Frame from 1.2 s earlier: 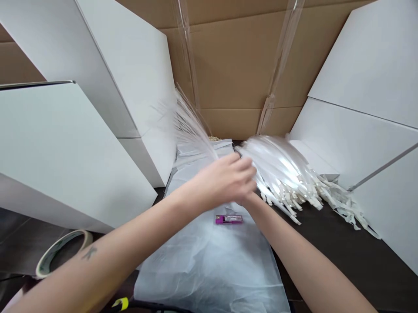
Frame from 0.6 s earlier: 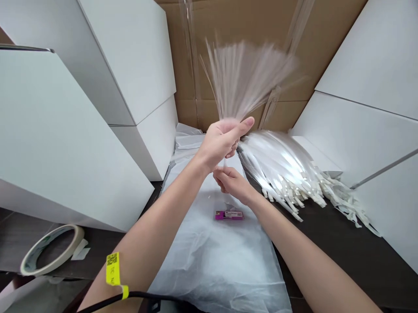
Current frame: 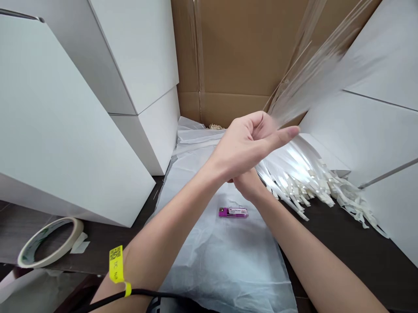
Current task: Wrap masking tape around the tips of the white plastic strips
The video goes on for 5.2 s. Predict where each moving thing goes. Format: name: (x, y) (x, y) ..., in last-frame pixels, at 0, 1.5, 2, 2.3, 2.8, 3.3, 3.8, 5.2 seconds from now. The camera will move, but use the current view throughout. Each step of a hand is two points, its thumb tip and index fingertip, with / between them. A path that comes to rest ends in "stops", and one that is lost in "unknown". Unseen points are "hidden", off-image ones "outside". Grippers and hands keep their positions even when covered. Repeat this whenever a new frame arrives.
bundle of thin white plastic strips: (278, 113) (225, 176) (206, 176) (203, 179) (207, 175) (207, 177) (207, 178) (200, 181)
left hand: (303, 127)/(256, 140) (244, 202)/(249, 163) (236, 176)/(227, 177) (237, 180)/(231, 179) (240, 174)/(235, 177) (244, 178)/(237, 181) (247, 182)/(235, 178) (240, 176)/(232, 179)
right hand: (222, 164)/(224, 166) (222, 187)/(229, 179) (247, 190)/(247, 158) (242, 176)/(237, 178) (287, 150)/(260, 151) (261, 154)/(248, 158) unknown

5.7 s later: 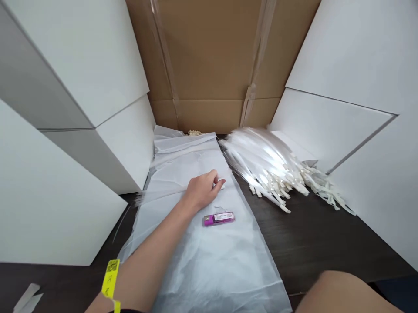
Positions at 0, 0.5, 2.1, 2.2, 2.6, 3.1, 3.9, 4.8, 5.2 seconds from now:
bundle of thin white plastic strips: (184, 191) (183, 189) (164, 190) (184, 189) (184, 185) (182, 185) (182, 186) (184, 187) (185, 188)

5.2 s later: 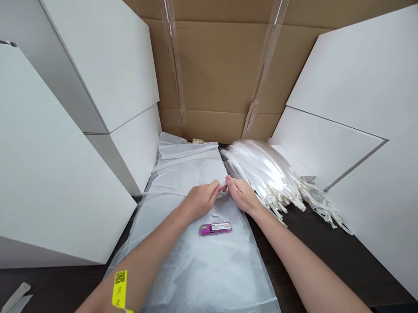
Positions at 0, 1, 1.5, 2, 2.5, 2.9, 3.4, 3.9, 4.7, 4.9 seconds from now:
left hand: (220, 187)/(217, 195) (221, 189)/(215, 196) (221, 190)/(216, 197) (221, 190)/(216, 196) (219, 195)/(216, 197) (218, 198)/(215, 197) (217, 199)/(214, 197) (219, 201)/(214, 197) stops
right hand: (226, 175)/(223, 192) (226, 176)/(229, 194) (224, 176)/(232, 194) (225, 176)/(231, 194) (214, 188)/(220, 202) (211, 191)/(218, 207) (210, 191)/(220, 208) (209, 195)/(220, 211) stops

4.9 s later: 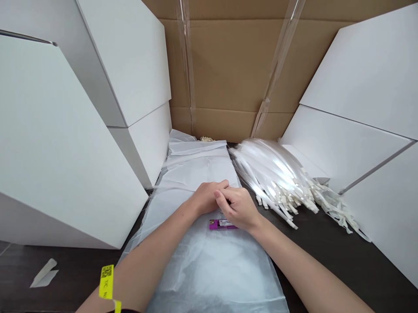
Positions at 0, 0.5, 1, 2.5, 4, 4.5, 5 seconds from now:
roll of masking tape: hidden hidden hidden hidden outside (147, 204) (246, 176)
left hand: (225, 200)/(223, 195) (226, 200)/(224, 195) (227, 201)/(224, 195) (228, 200)/(222, 195) (231, 192)/(226, 195) (230, 191)/(225, 196) unknown

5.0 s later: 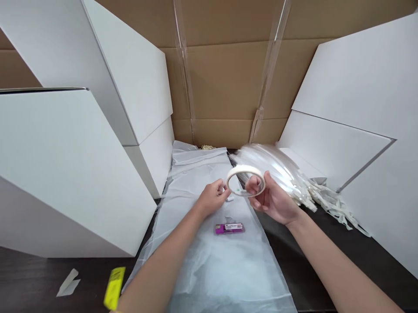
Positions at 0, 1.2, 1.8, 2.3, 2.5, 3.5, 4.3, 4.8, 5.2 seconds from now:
roll of masking tape: (246, 181) (235, 183) (232, 182) (236, 183) (234, 183) (234, 182) (234, 184) (235, 186) (236, 187)
right hand: (261, 172)/(254, 192) (237, 193)/(238, 197) (227, 188)/(232, 195) (237, 185)/(236, 193) (234, 186)/(234, 193) (234, 184)/(237, 194) (233, 185)/(238, 196) (233, 186)/(235, 177) (233, 186)/(236, 179)

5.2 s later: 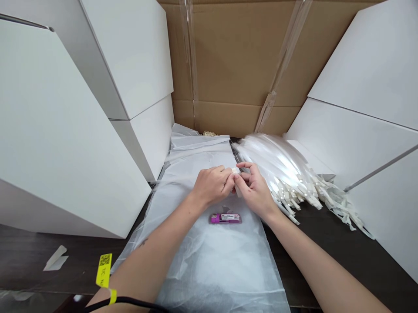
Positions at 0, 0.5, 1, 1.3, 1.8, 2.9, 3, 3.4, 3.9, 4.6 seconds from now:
left hand: (231, 175)/(227, 183) (229, 175)/(226, 186) (235, 177)/(226, 182) (237, 174)/(231, 173) (226, 167)/(223, 176) (227, 175)/(225, 181) (228, 176)/(226, 182) (229, 173)/(226, 183) (231, 172)/(233, 173) (231, 173)/(227, 177)
right hand: (234, 175)/(237, 168) (234, 178)/(233, 173) (237, 175)/(242, 170) (239, 172)/(246, 167) (234, 175)/(240, 170) (234, 173)/(241, 163) (234, 173)/(240, 163) (233, 172)/(231, 172) (238, 168)/(236, 172) (235, 173)/(237, 161)

